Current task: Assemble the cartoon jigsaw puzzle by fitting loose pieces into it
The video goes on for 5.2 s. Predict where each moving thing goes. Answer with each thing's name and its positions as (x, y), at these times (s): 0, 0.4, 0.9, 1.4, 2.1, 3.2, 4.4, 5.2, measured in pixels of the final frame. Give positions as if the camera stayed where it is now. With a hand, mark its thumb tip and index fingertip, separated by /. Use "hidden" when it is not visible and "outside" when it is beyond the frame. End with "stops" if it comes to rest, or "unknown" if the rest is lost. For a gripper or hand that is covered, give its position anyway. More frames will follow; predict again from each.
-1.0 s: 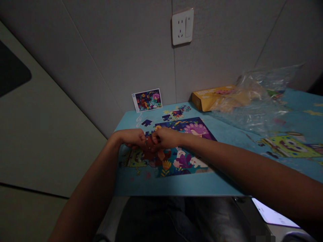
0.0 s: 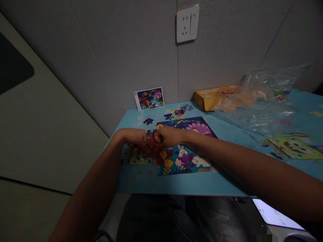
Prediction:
dark purple corner puzzle piece: (148, 121) (148, 121) (148, 121) (148, 120) (149, 120) (149, 120) (147, 117) (142, 120)
left hand: (148, 156)/(139, 151) (151, 153)/(140, 149) (148, 123)/(143, 129) (151, 123)/(146, 121) (150, 123)/(147, 121) (149, 124)/(148, 121) (147, 118)/(148, 122) (148, 119)/(145, 114)
right hand: (158, 151)/(161, 145) (157, 151)/(161, 145) (186, 107)/(184, 110) (183, 110)/(184, 104) (184, 112)/(181, 108) (179, 115)/(180, 109) (177, 116)/(177, 111) (165, 121)/(162, 120)

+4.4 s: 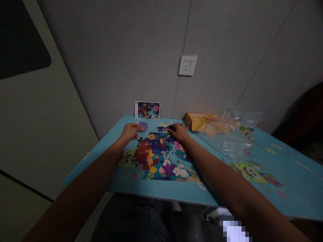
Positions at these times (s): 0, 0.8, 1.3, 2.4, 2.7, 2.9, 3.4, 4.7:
blue leaf edge puzzle piece: hidden hidden hidden (174, 127) (159, 132) (156, 129) (139, 126) hidden
left hand: (142, 127)/(142, 131) (143, 128)/(141, 123) (142, 127)/(143, 125) (141, 128)/(140, 124) (155, 134)/(156, 124) (153, 131)/(154, 126) (138, 128)/(137, 126) (140, 130)/(138, 127)
right hand: (168, 130)/(169, 126) (157, 133)/(155, 132) (168, 125)/(166, 127) (173, 126)/(176, 121) (160, 125)/(161, 130) (160, 125)/(161, 130) (170, 130)/(174, 127) (179, 125)/(178, 121)

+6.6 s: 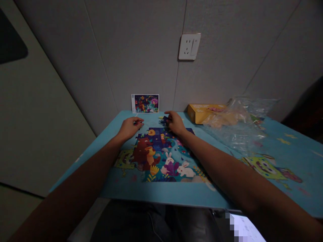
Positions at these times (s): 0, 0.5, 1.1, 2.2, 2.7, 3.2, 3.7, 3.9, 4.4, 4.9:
dark blue edge puzzle piece: (166, 120) (151, 125) (139, 124) (144, 128) (144, 130) stops
left hand: (143, 124)/(144, 121) (149, 128)/(148, 126) (137, 123)/(138, 117) (145, 129)/(146, 126) (145, 130)/(146, 128) (138, 129)/(141, 126) (146, 132)/(145, 133) (146, 133)/(145, 133) (138, 126)/(136, 123) (141, 126)/(140, 118)
right hand: (167, 121)/(165, 113) (155, 126)/(153, 120) (157, 125)/(153, 124) (156, 126)/(153, 127) stops

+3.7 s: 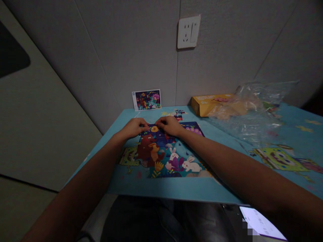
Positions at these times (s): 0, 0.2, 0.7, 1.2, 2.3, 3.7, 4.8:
pink and teal puzzle piece: hidden hidden (139, 122) (141, 119) (141, 116) (147, 120) hidden
blue leaf corner puzzle piece: (180, 112) (180, 112) (180, 112) (180, 112) (180, 112) (178, 115) (153, 127)
left hand: (149, 129)/(148, 130) (149, 129)/(148, 130) (141, 124)/(138, 120) (144, 123)/(142, 115) (137, 114)/(138, 112) (144, 124)/(143, 120) (153, 127)/(154, 124)
right hand: (159, 124)/(155, 125) (159, 124)/(155, 126) (159, 125)/(156, 126) (157, 124)/(155, 125) (158, 124)/(158, 126) (172, 116)/(173, 113) (154, 122)/(153, 125)

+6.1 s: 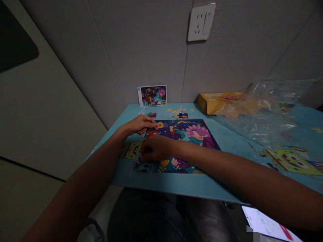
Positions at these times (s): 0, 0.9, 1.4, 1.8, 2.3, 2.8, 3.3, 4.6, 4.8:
blue leaf corner puzzle piece: (145, 167) (145, 167) (145, 165) (146, 165) (157, 165) stops
red and navy puzzle piece: (183, 116) (183, 116) (183, 116) (183, 116) (183, 116) (183, 114) (178, 114) (155, 125) (151, 131)
left hand: (157, 126)/(158, 128) (156, 126)/(157, 128) (156, 126)/(157, 128) (156, 124)/(156, 126) (151, 117)/(150, 116) (145, 118)/(137, 119) (145, 119)/(140, 119) (156, 126)/(156, 123) (152, 135)/(150, 131)
right hand: (142, 160)/(146, 158) (148, 163)/(141, 158) (149, 161)/(138, 153) (150, 161)/(141, 153) (163, 152)/(155, 146) (182, 117)/(187, 114) (180, 116)/(182, 116) (157, 126)/(154, 123) (156, 131)/(151, 131)

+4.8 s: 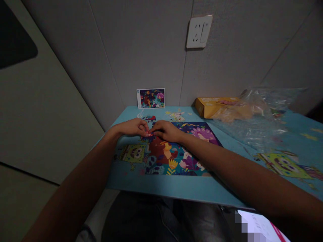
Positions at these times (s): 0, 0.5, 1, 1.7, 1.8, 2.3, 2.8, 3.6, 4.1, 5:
blue leaf edge puzzle piece: (145, 121) (145, 121) (145, 121) (143, 121) (143, 120) (153, 122) (150, 129) (147, 125) (151, 125) (137, 162)
red and navy puzzle piece: (149, 134) (145, 140) (145, 141) (145, 140) (145, 140) (145, 140) (145, 140) (145, 140) (145, 140) hidden
left hand: (150, 137)/(148, 134) (147, 142)/(143, 140) (147, 139)/(144, 133) (144, 125)/(140, 120) (143, 124)/(140, 119) (156, 123)/(150, 121) (152, 128)/(150, 126) (147, 123)/(144, 122) (150, 121)/(145, 122) (142, 134)/(142, 136)
right hand: (154, 134)/(149, 134) (160, 134)/(150, 140) (159, 135)/(147, 134) (164, 127)/(156, 126) (163, 126)/(156, 125) (157, 121)/(159, 127) (153, 127)/(157, 132) (160, 119)/(160, 125) (152, 130)/(159, 133) (137, 155)/(132, 156)

